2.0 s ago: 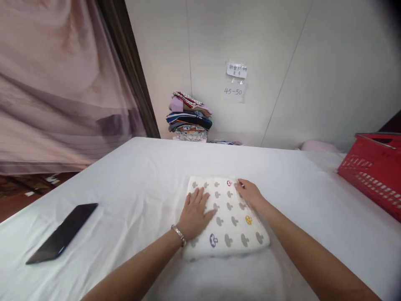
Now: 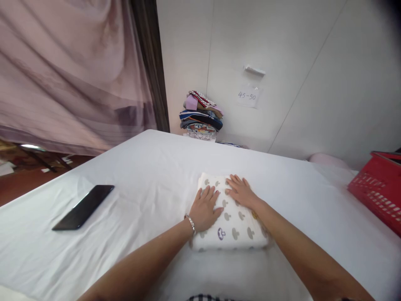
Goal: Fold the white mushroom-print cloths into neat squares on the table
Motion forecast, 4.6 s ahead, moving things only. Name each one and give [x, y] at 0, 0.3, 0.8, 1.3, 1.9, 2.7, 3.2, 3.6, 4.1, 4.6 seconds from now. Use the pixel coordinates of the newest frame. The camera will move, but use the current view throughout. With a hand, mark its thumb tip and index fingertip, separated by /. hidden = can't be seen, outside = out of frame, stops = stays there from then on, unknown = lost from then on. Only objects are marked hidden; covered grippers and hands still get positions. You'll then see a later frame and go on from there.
white mushroom-print cloth: [227, 208] [227, 208] [230, 209] [231, 207] [247, 161] [229, 196] stops
left hand: [222, 208]/[220, 192] [222, 207]/[220, 193] [207, 179]/[200, 179] [211, 176]/[211, 179] [210, 169]/[214, 156] [214, 225]/[219, 213] [211, 223]/[217, 219] [213, 230]/[218, 219] [215, 223]/[218, 220] [215, 228]/[219, 218]
right hand: [227, 190]/[227, 179] [237, 192]/[238, 183] [245, 183]/[248, 182] [245, 179]/[241, 183] [272, 173]/[275, 161] [253, 227]/[246, 218] [255, 229]/[248, 227] [255, 236]/[247, 228] [259, 223]/[251, 222] [256, 229]/[249, 223]

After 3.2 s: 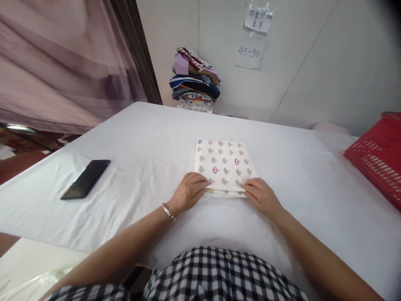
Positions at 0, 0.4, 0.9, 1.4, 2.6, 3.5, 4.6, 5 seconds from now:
left hand: [206, 188]/[212, 185] [208, 194]/[212, 185] [209, 188]/[212, 186] [210, 192]/[214, 184] [209, 191]/[215, 187] [219, 179]/[221, 169] [216, 155]/[210, 145] [216, 156]/[212, 146]
right hand: [247, 191]/[241, 190] [246, 197]/[239, 191] [251, 187]/[243, 186] [248, 192]/[241, 187] [253, 188]/[244, 187] [240, 181]/[237, 166] [223, 159]/[228, 147] [227, 152]/[232, 145]

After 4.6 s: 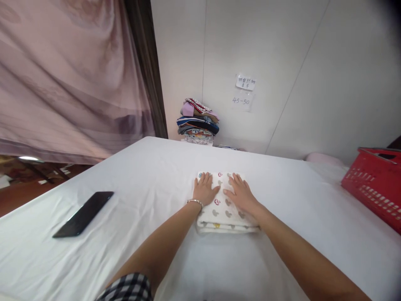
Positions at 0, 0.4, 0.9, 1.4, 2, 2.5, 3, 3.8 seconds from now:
left hand: [219, 187]/[213, 176] [219, 187]/[214, 177] [198, 218]/[199, 213] [202, 236]/[200, 226] [195, 234]/[201, 229] [198, 221]/[199, 213] [200, 223]/[207, 220] [204, 225]/[205, 219]
right hand: [226, 191]/[230, 179] [229, 183]/[233, 175] [229, 186]/[229, 178] [209, 228]/[205, 220] [212, 226]/[207, 222] [215, 224]/[211, 217] [212, 227]/[211, 218] [206, 187]/[205, 178]

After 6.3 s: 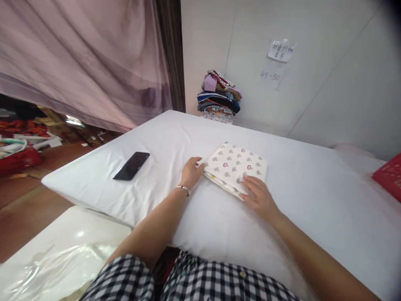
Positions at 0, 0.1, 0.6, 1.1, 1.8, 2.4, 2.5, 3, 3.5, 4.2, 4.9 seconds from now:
white mushroom-print cloth: [235, 168] [237, 169] [239, 170] [238, 170] [237, 167] [236, 166] [236, 166] [232, 164] [242, 159] stops
left hand: [204, 165]/[204, 161] [210, 168]/[210, 164] [218, 177]/[226, 175] [209, 171]/[216, 171] [213, 182]/[226, 175] [232, 193]/[240, 185] [235, 198]/[245, 186] [231, 183]/[246, 181] [209, 167]/[224, 164] [263, 177]/[265, 177] [267, 172]/[268, 171]
right hand: [244, 194]/[242, 184] [243, 194]/[241, 184] [259, 196]/[250, 188] [247, 198]/[239, 192] [244, 200]/[239, 196] [266, 183]/[262, 180] [267, 180]/[264, 176] [265, 164]/[260, 157] [272, 184]/[270, 174] [276, 173]/[272, 172] [276, 176]/[272, 173]

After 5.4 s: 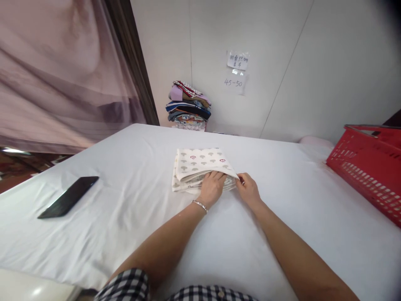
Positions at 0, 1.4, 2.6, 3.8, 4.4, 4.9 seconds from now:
left hand: [225, 180]/[229, 177] [229, 184]/[229, 178] [230, 190]/[230, 191] [204, 188]/[213, 181] [198, 185]/[204, 181] [186, 181]/[188, 178]
right hand: [238, 180]/[235, 179] [236, 180]/[234, 178] [234, 186]/[233, 181] [238, 186]/[234, 178] [242, 188]/[236, 185] [237, 191]/[235, 185]

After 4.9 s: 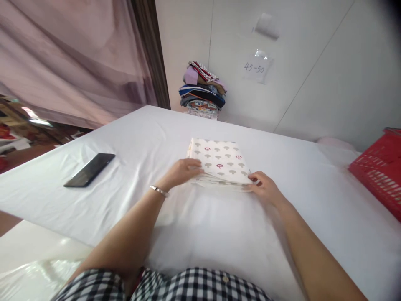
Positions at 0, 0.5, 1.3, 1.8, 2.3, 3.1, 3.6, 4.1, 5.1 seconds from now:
white mushroom-print cloth: [219, 161] [217, 163] [208, 166] [210, 167] [209, 165] [206, 167] [206, 171] [208, 168] [205, 166]
left hand: [199, 169]/[201, 166] [200, 165]/[192, 158] [184, 157]/[182, 162] [181, 153]/[187, 158] [187, 160]/[184, 162] [182, 155]/[184, 160] [183, 154]/[182, 156] [186, 156]/[183, 155] [185, 154]/[188, 156]
right hand: [250, 184]/[247, 178] [243, 186]/[238, 174] [206, 191]/[205, 175] [181, 178]/[185, 156] [203, 158]/[206, 152] [178, 177]/[177, 160] [221, 163]/[226, 155] [229, 162]/[240, 153] [232, 184]/[224, 172]

